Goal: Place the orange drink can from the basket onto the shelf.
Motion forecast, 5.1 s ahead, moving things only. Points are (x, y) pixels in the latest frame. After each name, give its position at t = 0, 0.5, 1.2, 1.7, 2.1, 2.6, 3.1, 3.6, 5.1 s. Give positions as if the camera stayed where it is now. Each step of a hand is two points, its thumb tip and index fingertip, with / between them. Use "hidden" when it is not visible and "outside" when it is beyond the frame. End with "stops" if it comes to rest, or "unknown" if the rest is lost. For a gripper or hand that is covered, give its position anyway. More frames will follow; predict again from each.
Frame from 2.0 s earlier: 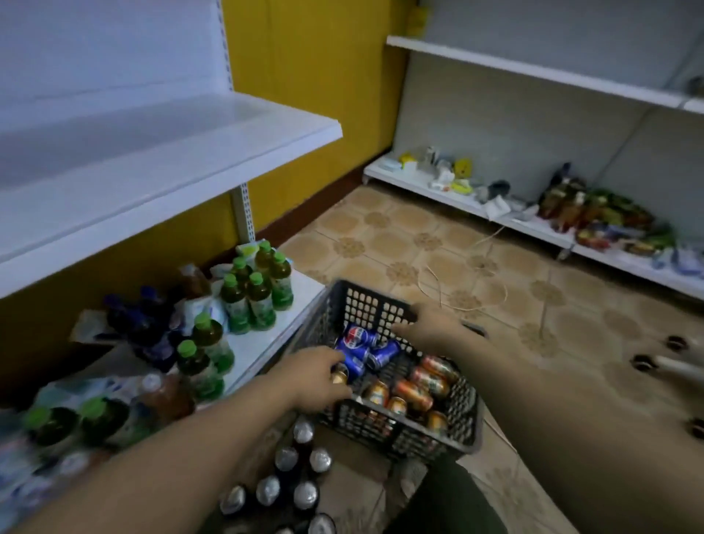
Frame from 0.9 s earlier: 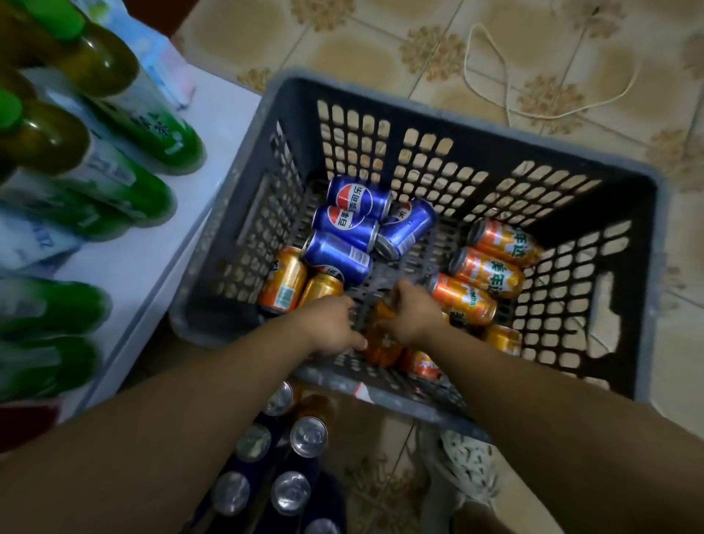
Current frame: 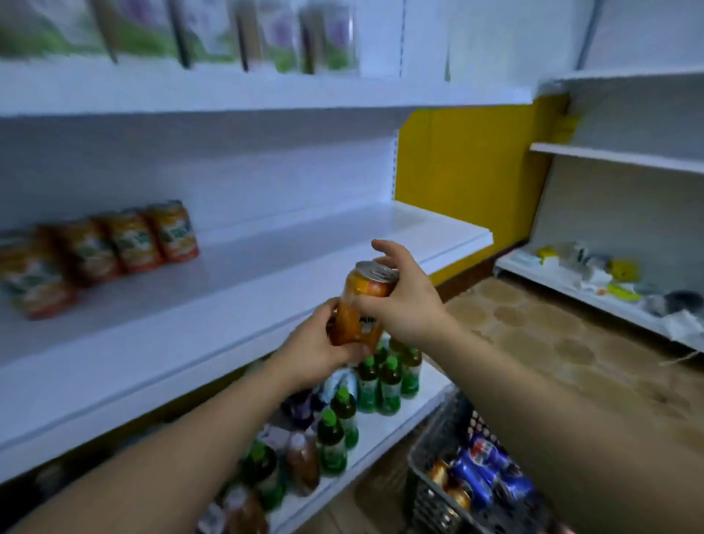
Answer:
orange Mirinda can: (364, 305) (143, 319) (129, 306) (98, 287) (93, 273) (95, 264) stops
left hand: (377, 352)/(356, 305) (83, 382)/(63, 353) (82, 381)/(60, 349) (83, 382)/(60, 349) (83, 381)/(59, 348) (82, 382)/(60, 348) (83, 380)/(59, 350) (426, 426)/(400, 372) outside/(512, 518)
right hand: (350, 297)/(369, 239) (107, 311)/(120, 241) (97, 296)/(119, 248) (70, 303)/(93, 235) (67, 289)/(93, 225) (88, 272)/(107, 249) (151, 287)/(189, 262) (482, 357)/(507, 330) (517, 513)/(534, 515)

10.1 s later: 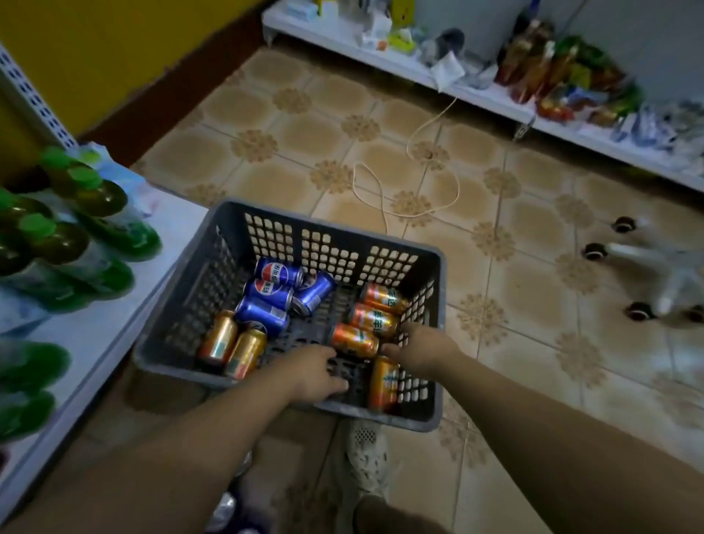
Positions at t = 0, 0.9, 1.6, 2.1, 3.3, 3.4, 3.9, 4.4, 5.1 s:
orange Mirinda can: (383, 383) (372, 384) (206, 254) hidden hidden hidden hidden hidden hidden
left hand: (351, 383)/(336, 350) (335, 385)/(326, 362) (239, 329)/(221, 252) unknown
right hand: (382, 342)/(395, 332) (361, 375)/(375, 350) (173, 250)/(226, 164) unknown

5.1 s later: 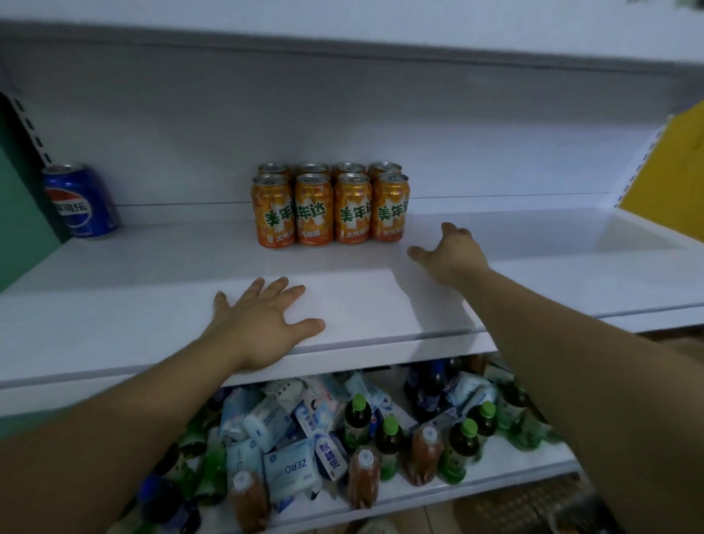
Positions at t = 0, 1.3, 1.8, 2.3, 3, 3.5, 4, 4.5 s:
orange Mirinda can: outside outside outside outside (642, 337) (347, 274) (297, 255) (275, 236)
left hand: (322, 317)/(302, 280) outside outside outside (646, 401)/(596, 326) (259, 313)/(245, 283) (254, 312)/(239, 277) (253, 312)/(238, 277)
right hand: (409, 245)/(444, 226) outside outside outside (644, 326)/(669, 296) (343, 267)/(362, 226) (281, 255)/(306, 197) (262, 247)/(286, 187)

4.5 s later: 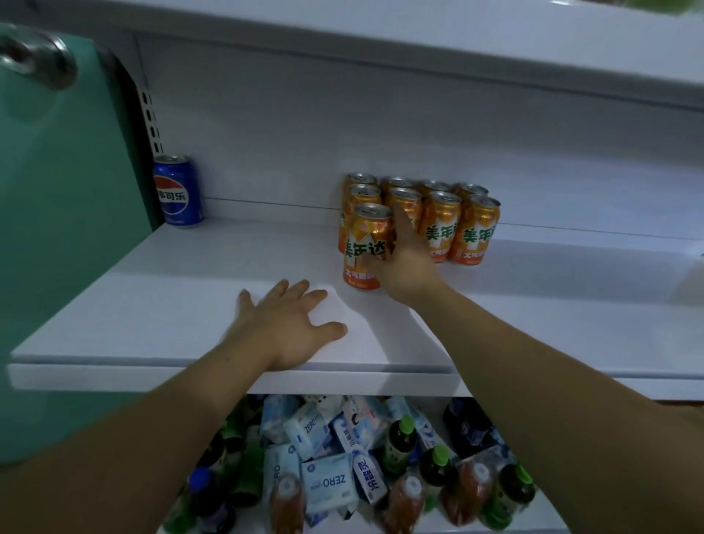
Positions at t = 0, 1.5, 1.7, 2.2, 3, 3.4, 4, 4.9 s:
orange Mirinda can: outside outside outside outside outside outside (462, 307) (408, 242)
left hand: (344, 320)/(325, 282) outside outside outside outside outside (388, 335)/(364, 297) (374, 332)/(355, 290)
right hand: (357, 256)/(387, 199) outside outside outside outside outside (440, 292)/(474, 250) (389, 251)/(429, 212)

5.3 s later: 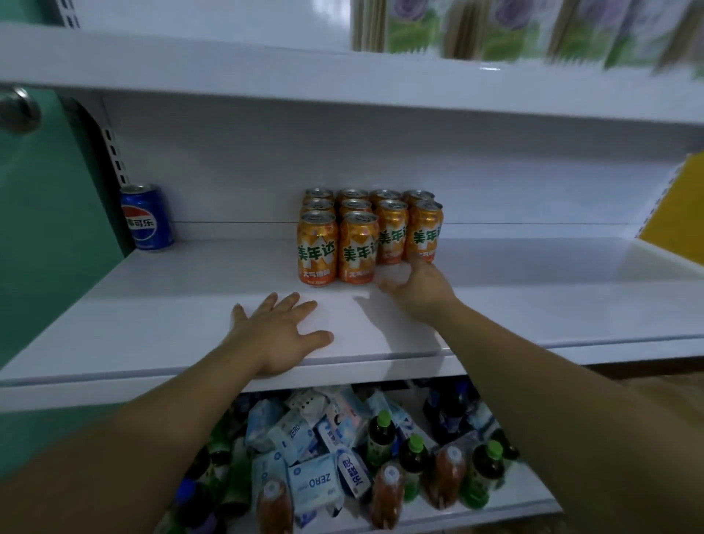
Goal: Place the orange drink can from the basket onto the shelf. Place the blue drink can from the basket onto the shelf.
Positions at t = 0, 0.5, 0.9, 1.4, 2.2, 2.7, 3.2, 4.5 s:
blue Pepsi can: outside outside outside outside outside outside (423, 361) (192, 288)
left hand: (331, 329)/(314, 296) (680, 510)/(634, 426) outside outside outside outside (445, 359)/(418, 297) (217, 315)/(181, 265)
right hand: (377, 276)/(402, 251) outside outside outside outside outside (413, 426)/(461, 340) (216, 358)/(250, 308)

